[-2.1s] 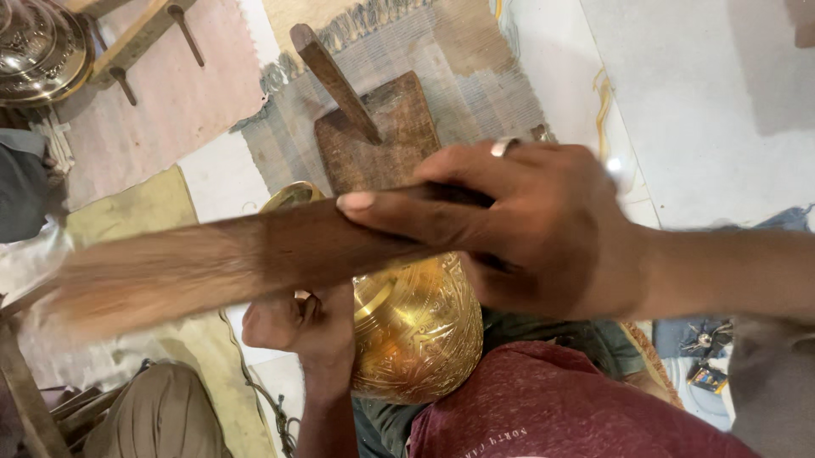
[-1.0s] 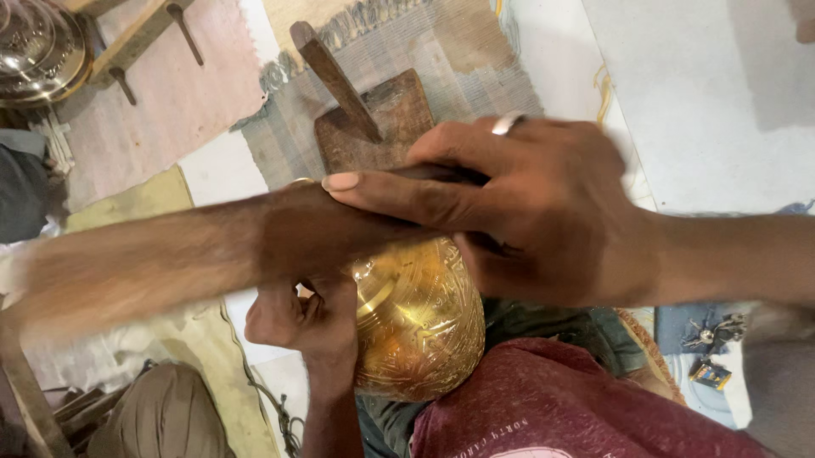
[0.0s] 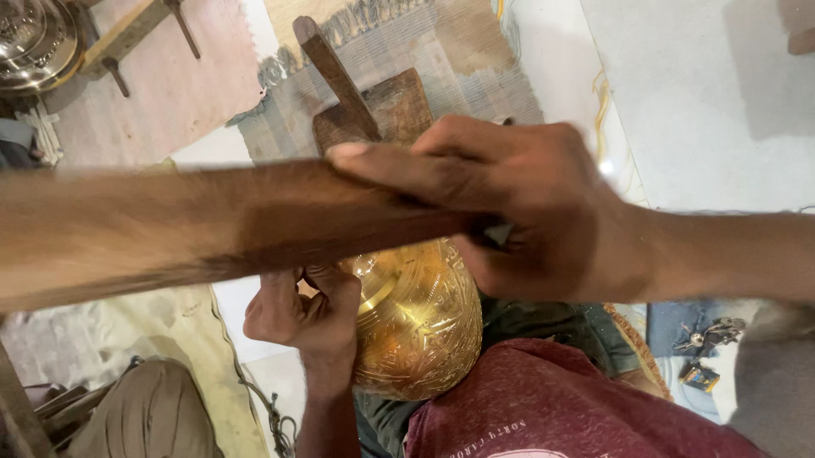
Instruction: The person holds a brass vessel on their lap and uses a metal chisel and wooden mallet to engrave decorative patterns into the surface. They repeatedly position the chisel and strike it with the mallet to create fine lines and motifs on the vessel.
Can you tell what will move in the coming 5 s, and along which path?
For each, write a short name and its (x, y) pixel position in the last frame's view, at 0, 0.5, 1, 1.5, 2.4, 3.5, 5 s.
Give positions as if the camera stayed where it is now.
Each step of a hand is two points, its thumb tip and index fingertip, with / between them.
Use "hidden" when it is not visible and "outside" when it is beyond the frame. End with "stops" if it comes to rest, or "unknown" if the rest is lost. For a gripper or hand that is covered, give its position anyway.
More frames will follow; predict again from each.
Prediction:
wooden mallet: (255, 226) (346, 210) (245, 202) (344, 210) (552, 173) (307, 211) (264, 220)
left hand: (321, 259)/(290, 238) (316, 264)/(283, 233) (319, 261)/(291, 225) (319, 259)/(295, 224) (325, 239)/(301, 215) (333, 259)/(322, 222) (338, 261)/(325, 221)
right hand: (431, 194)/(364, 191) (424, 201)/(360, 189) (425, 174)/(355, 170) (444, 180)/(358, 180) (545, 262)/(562, 229) (525, 221)/(507, 177) (493, 234)/(474, 185)

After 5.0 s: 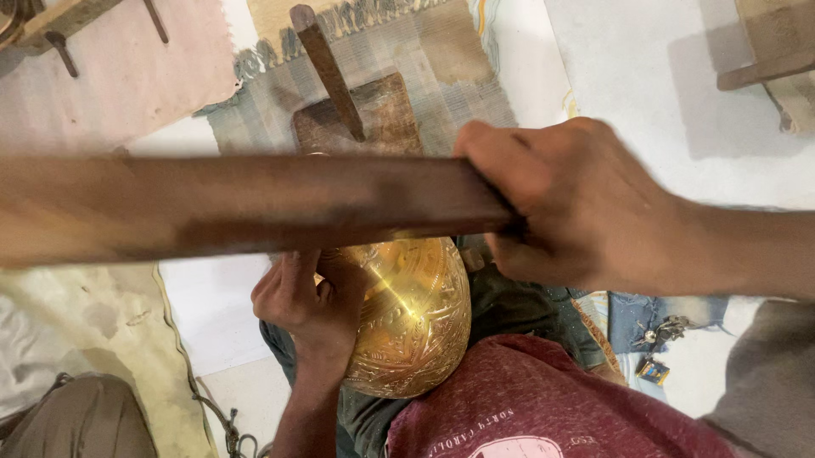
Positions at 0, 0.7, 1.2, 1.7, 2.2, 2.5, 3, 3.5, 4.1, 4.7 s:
wooden mallet: (261, 204) (262, 196) (280, 203) (253, 158) (319, 188) (256, 178) (266, 211) (301, 115) (345, 183) (325, 200)
left hand: (326, 256)/(318, 212) (328, 253)/(324, 210) (332, 251)/(327, 210) (336, 251)/(324, 206) (337, 250)/(326, 205) (339, 255)/(331, 208) (341, 254)/(335, 211) (335, 231)/(288, 193) (343, 252)/(338, 211) (345, 257)/(335, 209)
right hand: (494, 226)/(482, 175) (485, 209)/(474, 170) (499, 207)/(483, 180) (504, 196)/(480, 168) (515, 197)/(496, 173) (508, 202)/(480, 167) (514, 210)/(486, 167) (471, 226)/(472, 199) (511, 242)/(489, 198) (551, 228)/(521, 176)

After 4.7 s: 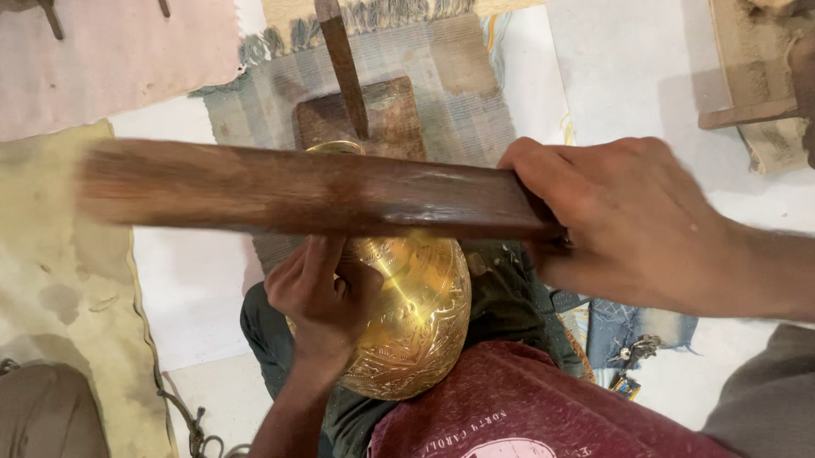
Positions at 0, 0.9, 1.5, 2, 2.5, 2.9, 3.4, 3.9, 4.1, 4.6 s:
wooden mallet: (331, 193) (323, 201) (303, 207) (271, 194) (271, 183) (277, 212) (307, 216) (274, 211) (266, 200) (275, 141)
left hand: (346, 252)/(343, 202) (344, 258)/(355, 226) (341, 260)/(352, 222) (338, 259)/(340, 214) (343, 260)/(346, 218) (339, 263)/(343, 216) (341, 261)/(344, 220) (345, 262)/(352, 238) (341, 260)/(350, 225) (345, 258)/(354, 234)
right hand: (554, 240)/(529, 186) (549, 230)/(520, 193) (523, 229)/(498, 186) (521, 233)/(497, 181) (515, 227)/(493, 189) (534, 236)/(509, 187) (511, 230)/(502, 205) (515, 240)/(505, 194) (512, 240)/(497, 194) (505, 237)/(490, 191)

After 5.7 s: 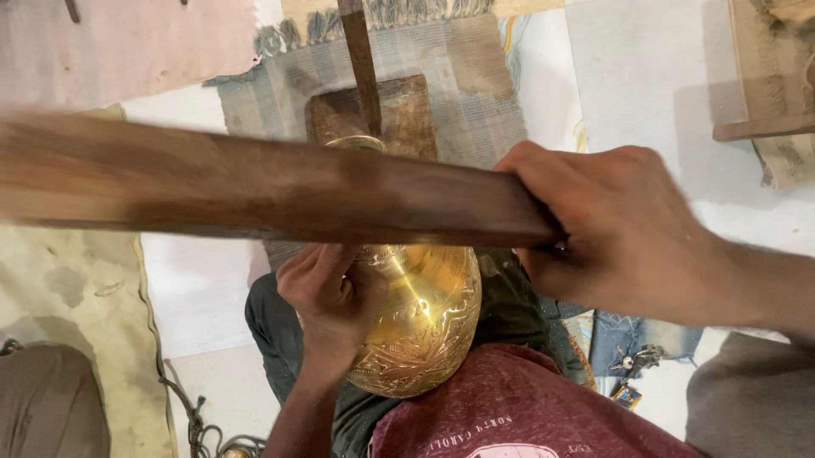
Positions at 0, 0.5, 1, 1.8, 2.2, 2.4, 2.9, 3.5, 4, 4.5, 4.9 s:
wooden mallet: (280, 191) (349, 213) (411, 131) (504, 106) (401, 161) (501, 139) (457, 180) (345, 185) (309, 190) (293, 178) (291, 180)
metal chisel: hidden hidden (257, 210) (373, 223) (284, 216) (343, 190) (375, 207) hidden hidden hidden hidden
left hand: (349, 258)/(368, 222) (355, 261)/(370, 241) (307, 211)/(259, 203) (349, 240)/(365, 214) (315, 221)/(294, 206) (357, 214)/(348, 184) (347, 248)/(354, 192) (341, 259)/(339, 210) (337, 257)/(340, 211) (341, 260)/(341, 230) (345, 260)/(345, 227)
right hand: (530, 242)/(517, 197) (543, 245)/(521, 202) (508, 244)/(527, 225) (550, 214)/(566, 200) (522, 238)/(529, 218) (488, 243)/(499, 243) (517, 234)/(520, 201) (535, 213)/(541, 188) (523, 200)/(532, 185) (502, 216)/(511, 195) (499, 214)/(506, 192)

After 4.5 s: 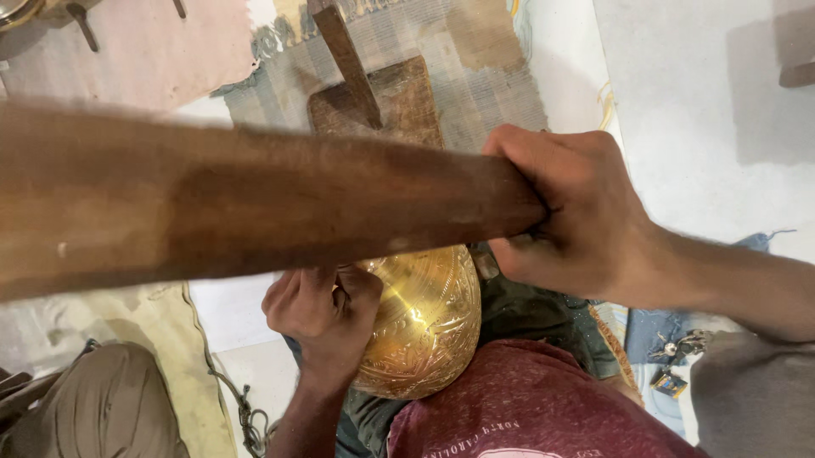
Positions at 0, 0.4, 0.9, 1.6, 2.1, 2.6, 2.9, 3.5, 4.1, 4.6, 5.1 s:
wooden mallet: (274, 201) (270, 205) (423, 187) (622, 164) (515, 127) (422, 114) (512, 51) (436, 133) (464, 102) (538, 104) outside
metal chisel: hidden hidden hidden (364, 205) (427, 199) (422, 187) (423, 188) (430, 186) (372, 188) (429, 183) (422, 172)
engraved brass vessel: (401, 299) (401, 301) (400, 296) (398, 295) (405, 291) (411, 287) (408, 287) (413, 286) (406, 290) (414, 286) (416, 284)
left hand: (341, 268)/(335, 241) (345, 268)/(337, 239) (329, 251)/(321, 212) (370, 208)/(355, 187) (398, 228)/(395, 191) (401, 223)/(391, 181) (396, 225)/(393, 184) (393, 216)/(407, 184) (371, 191)/(369, 173) (415, 212)/(397, 174) (401, 217)/(388, 169)
right hand: (496, 217)/(502, 196) (491, 216)/(496, 194) (548, 236)/(555, 200) (573, 270)/(583, 224) (568, 253)/(584, 216) (565, 211)/(565, 171) (577, 204)/(580, 158) (596, 206)/(594, 163) (553, 211)/(557, 176) (547, 216)/(559, 192) (548, 139)/(561, 111)

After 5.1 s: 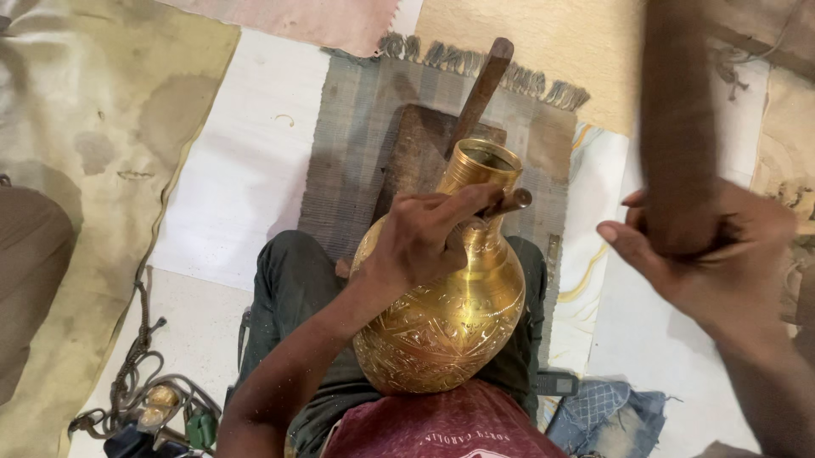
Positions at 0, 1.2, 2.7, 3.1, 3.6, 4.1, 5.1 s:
wooden mallet: (679, 127) (561, 171) (599, 161) (594, 191) (628, 192) (754, 243) (700, 270)
metal chisel: (507, 204) (516, 206) (523, 195) (515, 202) (541, 205) (551, 216) (569, 234)
left hand: (455, 230)/(492, 185) (480, 209)/(518, 189) (471, 210)/(515, 175) (477, 205)/(522, 179) (485, 205)/(541, 188) (507, 203)/(559, 200) (518, 208)/(577, 220)
right hand: (616, 230)/(635, 217) (631, 240)/(649, 227) (649, 233)/(659, 214) (669, 253)/(672, 235) (646, 257)/(657, 242) (647, 254)/(675, 260) (674, 305)/(691, 290)

